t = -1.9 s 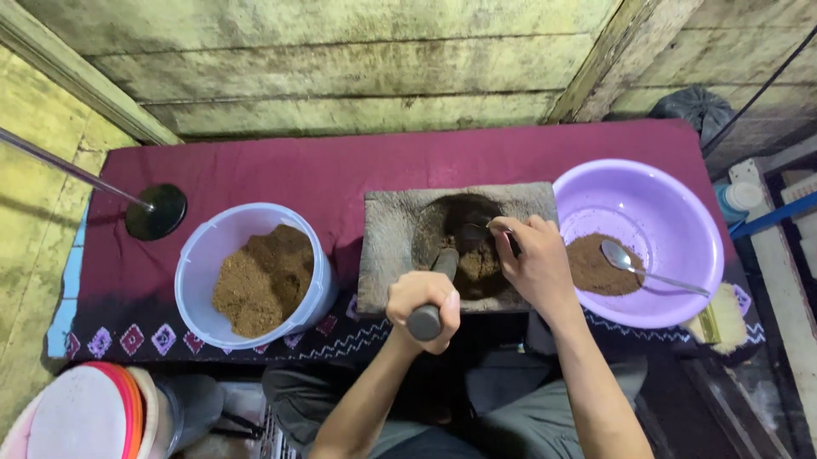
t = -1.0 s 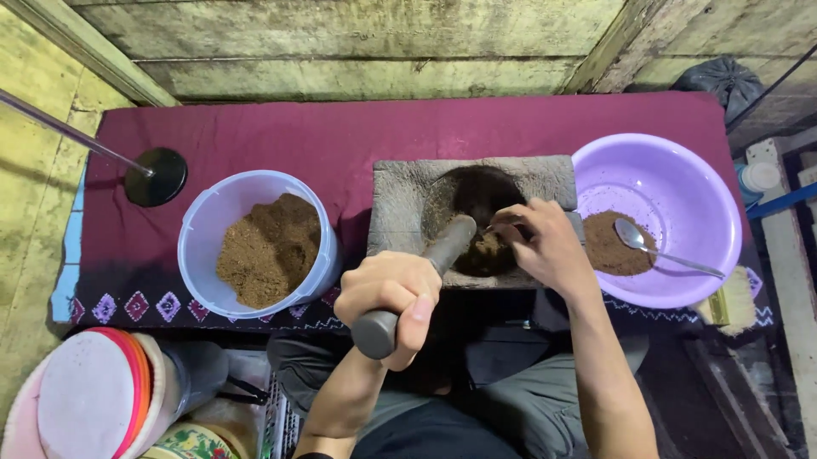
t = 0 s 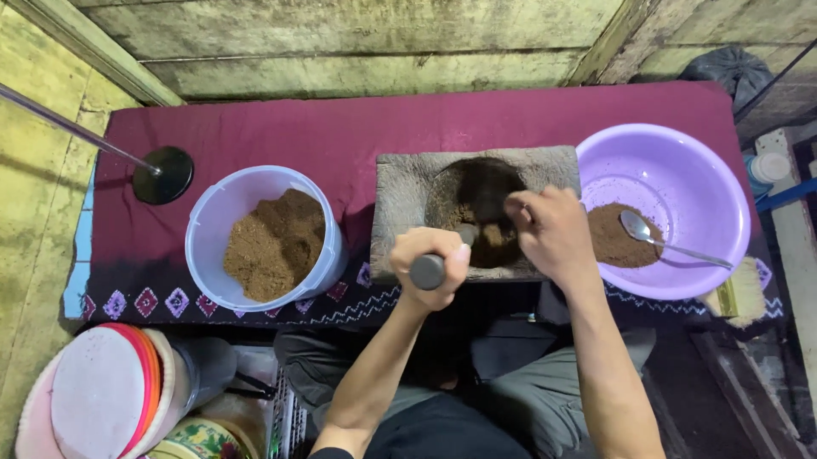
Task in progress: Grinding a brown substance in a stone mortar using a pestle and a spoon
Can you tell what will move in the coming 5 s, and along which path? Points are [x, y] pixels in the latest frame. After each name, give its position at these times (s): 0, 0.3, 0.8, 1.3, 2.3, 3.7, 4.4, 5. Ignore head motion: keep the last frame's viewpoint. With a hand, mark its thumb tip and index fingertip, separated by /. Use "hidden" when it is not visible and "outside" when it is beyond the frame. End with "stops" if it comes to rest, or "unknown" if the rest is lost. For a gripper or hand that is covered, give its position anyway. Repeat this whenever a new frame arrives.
dark gray pestle: [448, 251] [437, 255] [449, 257] [459, 243] [451, 241] [453, 238] [456, 233] [461, 230]
dark spoon: [511, 214] [513, 196] [502, 221] [509, 218] [518, 193] [503, 211] stops
left hand: [472, 254]/[454, 274] [448, 280]/[419, 300] [464, 272]/[443, 300] [483, 250]/[467, 268] [464, 250]/[451, 264] [467, 214]/[460, 246] [464, 237]/[444, 260] [482, 227]/[462, 254]
right hand: [515, 206]/[509, 208] [525, 199]/[515, 198] [511, 220]/[497, 221] [520, 215]/[507, 211] [525, 198]/[511, 196] [516, 205]/[503, 205] [518, 212]/[502, 208] [509, 213]/[497, 216]

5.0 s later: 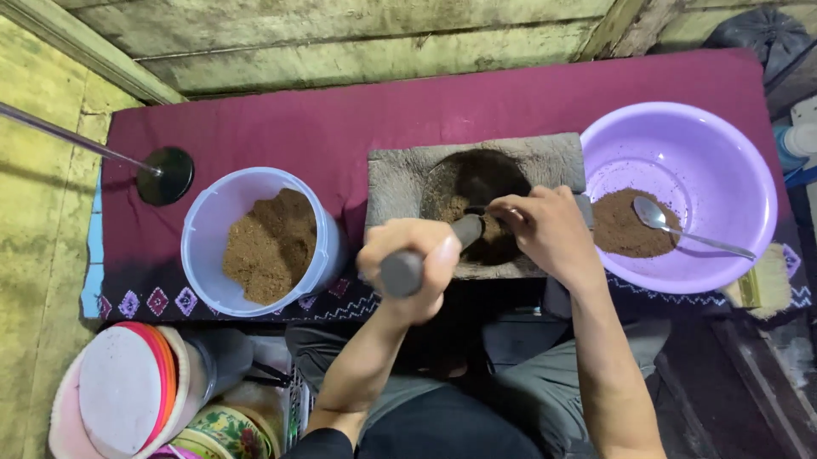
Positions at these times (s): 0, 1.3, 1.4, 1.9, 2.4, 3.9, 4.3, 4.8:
dark gray pestle: [442, 247] [439, 252] [423, 253] [425, 233] [406, 228] [412, 248] [424, 227] [395, 212]
dark spoon: [495, 213] [508, 212] [501, 222] [507, 231] [505, 223] [504, 206] [471, 231] [487, 222]
left hand: [462, 244]/[443, 272] [450, 259]/[437, 293] [434, 269]/[422, 310] [433, 219]/[422, 249] [410, 214]/[398, 254] [426, 241]/[417, 277] [447, 215]/[431, 243] [361, 196]/[368, 231]
right hand: [504, 214]/[492, 217] [516, 212]/[500, 210] [516, 218]/[501, 213] [514, 228]/[505, 224] [514, 229]/[504, 228] [514, 204]/[503, 201] [481, 236]/[471, 231] [493, 229]/[486, 225]

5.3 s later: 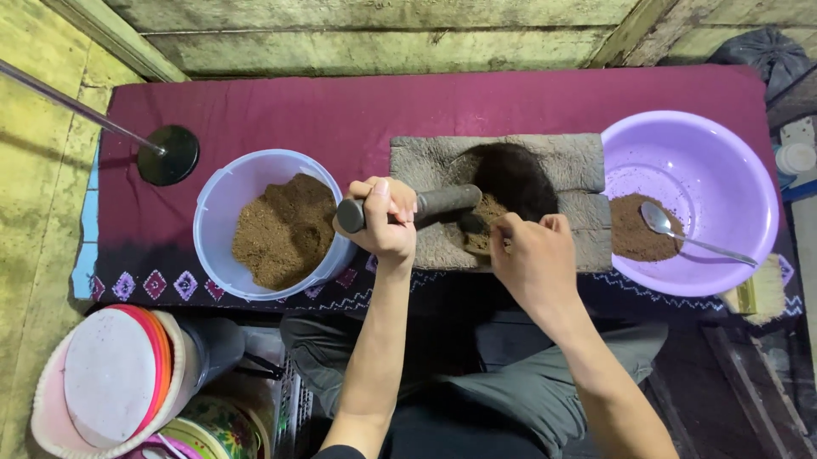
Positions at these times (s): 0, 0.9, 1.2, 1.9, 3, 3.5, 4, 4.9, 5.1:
dark gray pestle: [421, 204] [431, 208] [432, 214] [437, 236] [465, 234] [444, 240] [434, 243] [452, 240] [445, 252]
dark spoon: [494, 228] [513, 195] [534, 236] [541, 192] [535, 205] [532, 206] [527, 223] [523, 226] [533, 212]
left hand: [385, 181]/[392, 217] [405, 188]/[407, 228] [416, 191]/[414, 231] [433, 220]/[427, 259] [465, 221]/[450, 253] [448, 224]/[426, 258] [437, 241]/[418, 279] [468, 229]/[450, 255] [454, 262]/[437, 294]
right hand: [502, 233]/[497, 229] [528, 201]/[520, 203] [546, 240]/[538, 243] [547, 204]/[541, 206] [554, 207]/[540, 204] [547, 213]/[536, 208] [537, 221]/[529, 217] [531, 228]/[524, 221] [544, 218]/[535, 213]

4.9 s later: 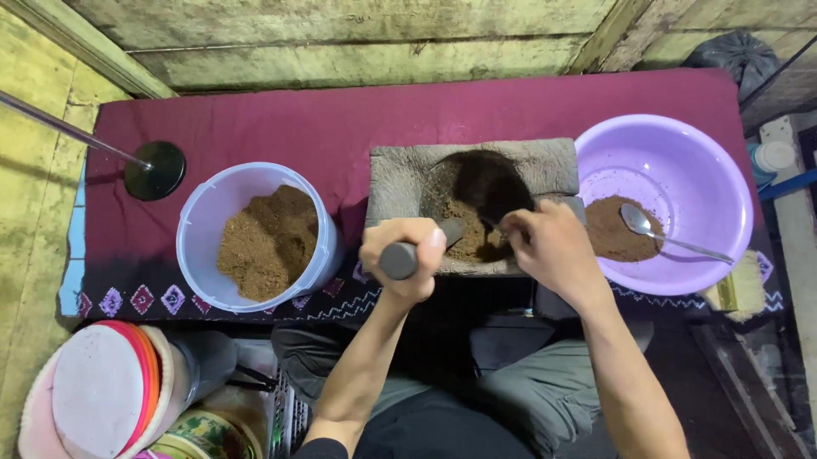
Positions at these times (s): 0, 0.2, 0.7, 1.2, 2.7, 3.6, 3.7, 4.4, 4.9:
dark gray pestle: [430, 242] [421, 254] [428, 244] [444, 223] [448, 234] [465, 234] [465, 233] [434, 236] [442, 231]
dark spoon: [507, 227] [515, 212] [502, 213] [515, 191] [519, 202] [508, 199] [508, 212] [521, 198] [510, 218]
left hand: [445, 231]/[429, 257] [429, 263]/[416, 295] [427, 240]/[413, 274] [447, 201]/[433, 241] [463, 232]/[448, 267] [496, 225]/[479, 254] [481, 234]/[466, 272] [449, 231]/[434, 269] [452, 227]/[428, 262]
right hand: [514, 228]/[508, 222] [525, 218]/[516, 213] [510, 209]/[505, 212] [520, 195]/[514, 194] [528, 198]/[522, 200] [518, 201]/[508, 205] [511, 208]/[505, 212] [525, 197]/[522, 201] [514, 210]/[512, 210]

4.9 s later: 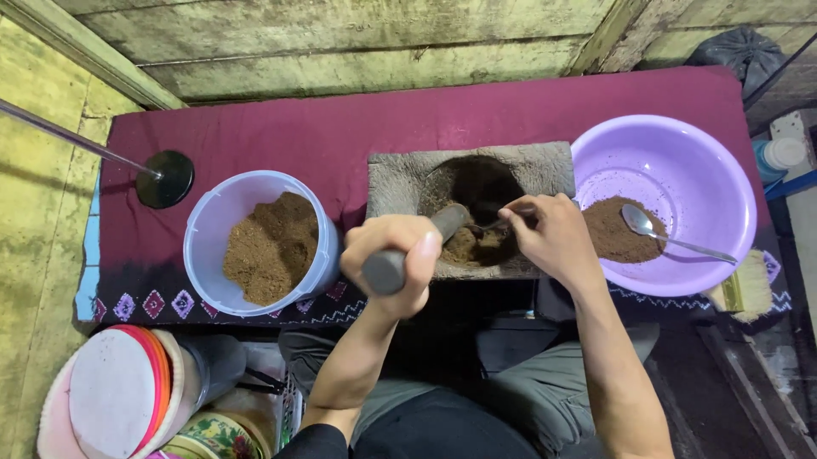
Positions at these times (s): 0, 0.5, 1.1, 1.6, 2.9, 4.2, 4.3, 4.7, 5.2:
dark gray pestle: [426, 237] [436, 245] [438, 238] [431, 243] [441, 229] [416, 225] stops
dark spoon: [503, 222] [503, 221] [511, 212] [514, 196] [517, 191] [482, 198] [475, 208] [504, 189] [502, 205]
left hand: [434, 233]/[413, 267] [446, 236]/[436, 259] [449, 222]/[435, 249] [444, 229]/[425, 254] [458, 217]/[447, 235] [428, 203]/[414, 241] [428, 205]/[414, 242] [429, 204]/[414, 238] [435, 213]/[417, 244]
right hand: [507, 215]/[504, 215] [504, 214]/[501, 218] [512, 206]/[511, 208] [521, 196]/[516, 199] [527, 193]/[523, 192] [491, 198]/[487, 205] [487, 205]/[482, 211] [505, 202]/[503, 205] [508, 216]/[500, 214]

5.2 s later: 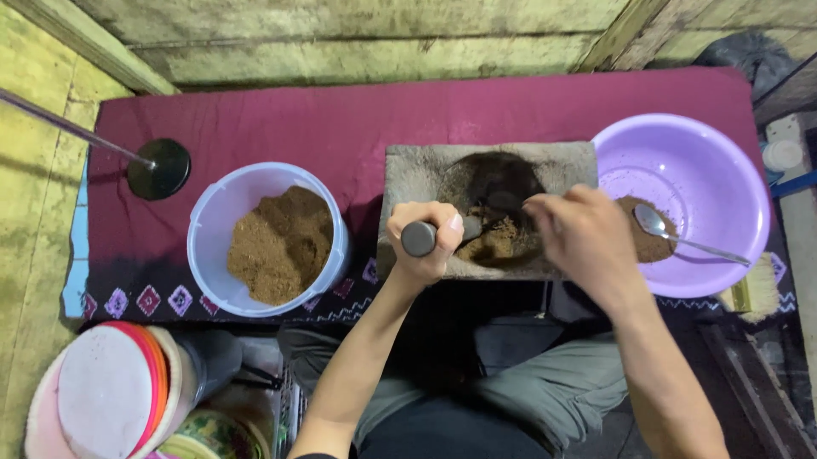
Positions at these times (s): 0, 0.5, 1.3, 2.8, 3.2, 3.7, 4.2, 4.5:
dark gray pestle: [449, 232] [447, 230] [458, 211] [450, 202] stops
dark spoon: [529, 208] [530, 228] [527, 230] [498, 249] [509, 255] [529, 244] [524, 236] [521, 232]
left hand: [470, 217]/[449, 249] [457, 210]/[442, 248] [469, 203]/[451, 230] [463, 174]/[447, 210] [465, 172]/[450, 208] [471, 173]/[456, 210] stops
right hand: [534, 219]/[526, 217] [542, 229]/[534, 231] [538, 237]/[530, 239] [506, 250]/[501, 250] [525, 254]/[520, 254] [541, 248]/[533, 250] [543, 242]/[532, 246] [540, 241]/[532, 243]

